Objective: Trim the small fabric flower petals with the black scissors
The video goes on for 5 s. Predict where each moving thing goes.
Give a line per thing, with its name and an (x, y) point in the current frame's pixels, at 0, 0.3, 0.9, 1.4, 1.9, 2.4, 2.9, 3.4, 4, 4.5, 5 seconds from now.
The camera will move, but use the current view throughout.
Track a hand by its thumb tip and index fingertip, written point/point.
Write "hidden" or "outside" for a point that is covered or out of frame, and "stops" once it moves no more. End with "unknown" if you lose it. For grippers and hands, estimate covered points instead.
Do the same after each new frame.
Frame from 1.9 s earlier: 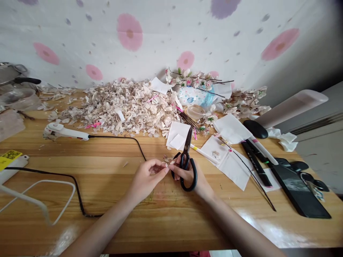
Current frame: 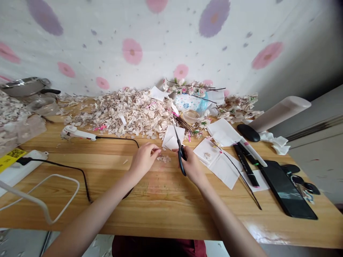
black scissors: (180, 150) (183, 149) (182, 151) (182, 150) (181, 149) (181, 148) (186, 149) (181, 150) (175, 156) (176, 155) (178, 154)
small pale fabric flower petal: (165, 159) (165, 159) (162, 146) (161, 137) (157, 134) hidden hidden hidden hidden hidden hidden
small pale fabric flower petal: hidden hidden hidden hidden hidden hidden (161, 136) (159, 154) (164, 160) (157, 151) (147, 138)
left hand: (160, 150)/(160, 152) (162, 148)/(162, 151) (161, 158)/(168, 156) (163, 139)/(163, 140) (162, 137)/(160, 137) (163, 122)/(163, 125) (160, 135)/(159, 140) (147, 138)/(153, 132) (164, 158)/(164, 158) (157, 149)/(157, 148) (148, 140)/(150, 134)
right hand: (175, 151)/(175, 152) (177, 149)/(178, 150) (175, 150)/(178, 152) (176, 149)/(178, 152) (175, 149)/(178, 152) (176, 149)/(178, 152) (178, 148)/(180, 150) (174, 151)/(176, 152) (164, 162)/(170, 158) (166, 157)/(172, 158) (168, 156)/(174, 158)

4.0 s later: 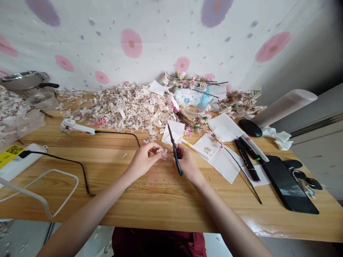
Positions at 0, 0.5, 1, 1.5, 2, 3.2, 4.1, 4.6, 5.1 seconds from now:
black scissors: (175, 149) (175, 148) (177, 148) (177, 147) (177, 147) (175, 149) (174, 149) (173, 150) (163, 167)
small pale fabric flower petal: (163, 153) (156, 145) (146, 132) hidden hidden hidden hidden hidden hidden
small pale fabric flower petal: hidden hidden hidden hidden hidden (164, 154) (160, 154) (162, 155) (153, 147)
left hand: (163, 151)/(163, 152) (156, 143)/(156, 143) (147, 134)/(149, 128) (147, 129)/(151, 129) (153, 133)/(152, 137) (165, 154)/(165, 155) (165, 158)/(163, 160) (164, 156)/(161, 157) (154, 150)/(150, 150)
right hand: (163, 155)/(169, 152) (165, 151)/(171, 152) (167, 149)/(173, 152) (169, 148)/(173, 152) (170, 148)/(172, 151) (162, 155)/(171, 154) (162, 156)/(171, 154) (163, 154)/(170, 154) (162, 179)/(157, 176)

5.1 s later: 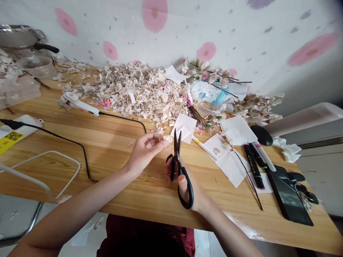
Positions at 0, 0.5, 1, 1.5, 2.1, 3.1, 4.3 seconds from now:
small pale fabric flower petal: (168, 139) (167, 141) (166, 139) (162, 135) stops
left hand: (169, 143)/(164, 142) (170, 143)/(163, 144) (169, 142)/(164, 142) (165, 138)/(162, 138) (163, 135)/(159, 132) (161, 133)/(157, 125) (162, 140)/(159, 141)
right hand: (180, 177)/(167, 171) (174, 178)/(166, 174) (175, 178)/(169, 176) (171, 178)/(172, 176) (173, 178)/(173, 176) (175, 177)/(175, 179) (181, 185)/(170, 181)

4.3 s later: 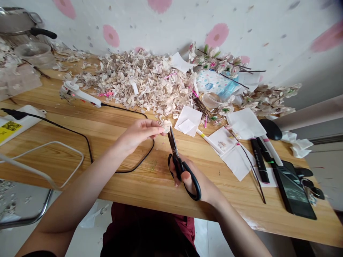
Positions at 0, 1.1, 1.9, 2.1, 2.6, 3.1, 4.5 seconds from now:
small pale fabric flower petal: (166, 126) (163, 132) (159, 141) (158, 145) (156, 146) (170, 157) (168, 138)
left hand: (166, 131)/(163, 132) (166, 134)/(163, 134) (163, 148)/(159, 147) (160, 151)/(157, 151) (157, 152)/(154, 151) (172, 169)/(168, 167) (170, 142)/(167, 141)
right hand: (187, 177)/(174, 172) (182, 177)/(180, 172) (183, 183)/(177, 177) (182, 183)/(178, 179) (177, 179)/(179, 176) (167, 160)/(173, 162) (180, 174)/(180, 174)

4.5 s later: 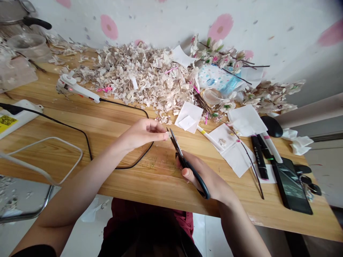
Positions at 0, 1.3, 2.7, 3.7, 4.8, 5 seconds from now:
black scissors: (182, 158) (186, 145) (181, 155) (181, 161) (190, 144) (183, 151)
small pale fabric flower petal: (168, 134) (177, 146) (168, 132) (165, 139) (177, 143) (177, 136)
left hand: (170, 138)/(167, 137) (176, 153)/(172, 150) (170, 135)/(166, 137) (166, 143)/(161, 144) (182, 146)/(175, 147) (181, 138)/(174, 139)
right hand: (181, 170)/(180, 170) (173, 149)/(178, 150) (185, 167)/(177, 167) (184, 174)/(181, 175) (190, 155)/(180, 152) (185, 164)/(174, 157)

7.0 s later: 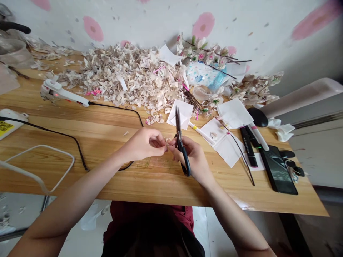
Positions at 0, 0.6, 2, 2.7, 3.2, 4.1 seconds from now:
black scissors: (180, 141) (185, 140) (189, 140) (188, 140) (188, 139) (186, 139)
small pale fabric flower petal: (167, 144) (172, 142) (177, 142) (174, 141) stops
left hand: (168, 150)/(165, 148) (174, 146)/(171, 144) (172, 147)/(179, 145) (172, 140)/(171, 142) (169, 135)/(169, 134) (169, 141)/(171, 143)
right hand: (167, 147)/(170, 147) (171, 143)/(175, 145) (174, 144)/(178, 144) (174, 144)/(177, 145) (175, 142)/(177, 144) (173, 141)/(177, 145)

